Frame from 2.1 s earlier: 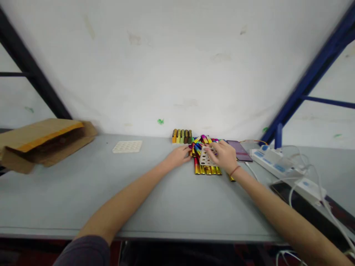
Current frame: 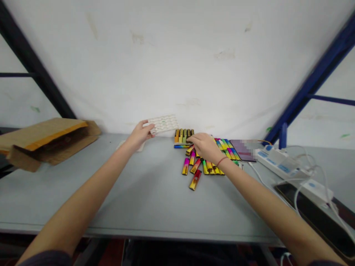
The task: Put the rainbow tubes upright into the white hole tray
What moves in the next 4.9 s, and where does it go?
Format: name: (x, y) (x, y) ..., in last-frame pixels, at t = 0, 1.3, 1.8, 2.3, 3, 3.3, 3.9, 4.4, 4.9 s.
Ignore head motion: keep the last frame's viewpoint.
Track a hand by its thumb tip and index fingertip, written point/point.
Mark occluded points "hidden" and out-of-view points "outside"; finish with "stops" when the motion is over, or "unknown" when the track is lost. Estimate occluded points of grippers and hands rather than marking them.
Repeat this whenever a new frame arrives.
white hole tray: (163, 123) (156, 140) (156, 140) (156, 140) (156, 140) (156, 140) (157, 139) (164, 139) (164, 139)
white hole tray: (129, 146) (129, 146) (129, 146) (129, 146) (129, 146) (129, 146) (129, 146) (128, 146) (143, 138)
red and gold rainbow tube: (195, 180) (195, 180) (195, 180) (195, 180) (195, 180) (195, 180) (195, 180) (195, 180) (204, 179)
magenta and gold rainbow tube: (186, 166) (186, 166) (186, 166) (186, 166) (186, 166) (186, 166) (186, 166) (186, 166) (195, 168)
left hand: (154, 126)/(152, 121) (179, 149)/(179, 148) (177, 147)/(177, 146) (193, 160)/(196, 149) (189, 154)/(192, 154) (190, 156)/(192, 154) (160, 143)/(159, 140) (151, 145)/(144, 142) (151, 143)/(148, 139)
right hand: (194, 143)/(187, 142) (228, 151)/(220, 151) (217, 154)/(211, 151) (225, 142)/(223, 144) (211, 157)/(208, 155) (193, 165)/(190, 161) (194, 167)/(192, 162) (192, 169)/(190, 164) (189, 191)/(188, 176)

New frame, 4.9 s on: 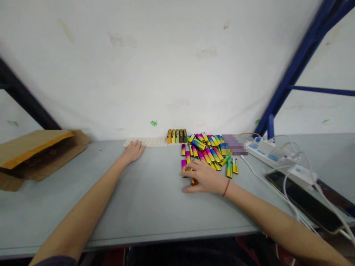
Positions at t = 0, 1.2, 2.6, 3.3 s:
red and gold rainbow tube: (194, 178) (183, 181) hidden hidden
magenta and gold rainbow tube: (184, 168) (180, 180) hidden hidden
left hand: (144, 147)/(141, 143) (187, 195)/(190, 169) (212, 154)/(210, 145) (193, 183)/(191, 183)
right hand: (185, 190)/(183, 176) (191, 178)/(188, 174) (210, 144)/(216, 145) (198, 183)/(200, 186)

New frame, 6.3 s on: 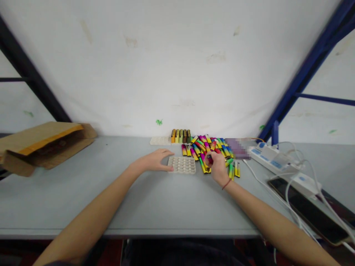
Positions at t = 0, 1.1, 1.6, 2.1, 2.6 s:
magenta and gold rainbow tube: (209, 159) hidden (173, 153) (170, 153) (169, 154)
left hand: (173, 170)/(174, 155) (169, 177)/(171, 161) stops

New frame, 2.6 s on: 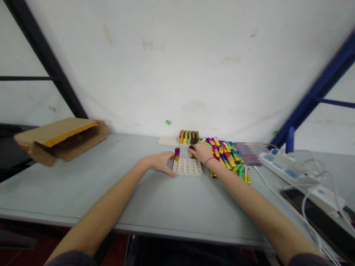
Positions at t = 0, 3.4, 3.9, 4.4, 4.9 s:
magenta and gold rainbow tube: (192, 151) (207, 153) (182, 155) (178, 158) (178, 156)
right hand: (191, 148)/(195, 150) (206, 152)/(208, 159) (180, 156)/(185, 158) (177, 160)/(179, 158) (193, 150)/(196, 153)

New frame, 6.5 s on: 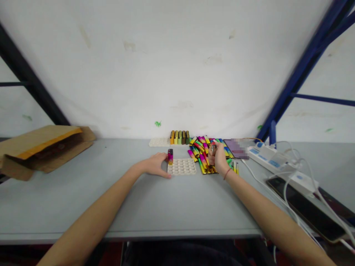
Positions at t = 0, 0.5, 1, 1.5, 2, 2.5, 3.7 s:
gold rainbow tube: (213, 151) (207, 150) (201, 148) (176, 162) (172, 163) stops

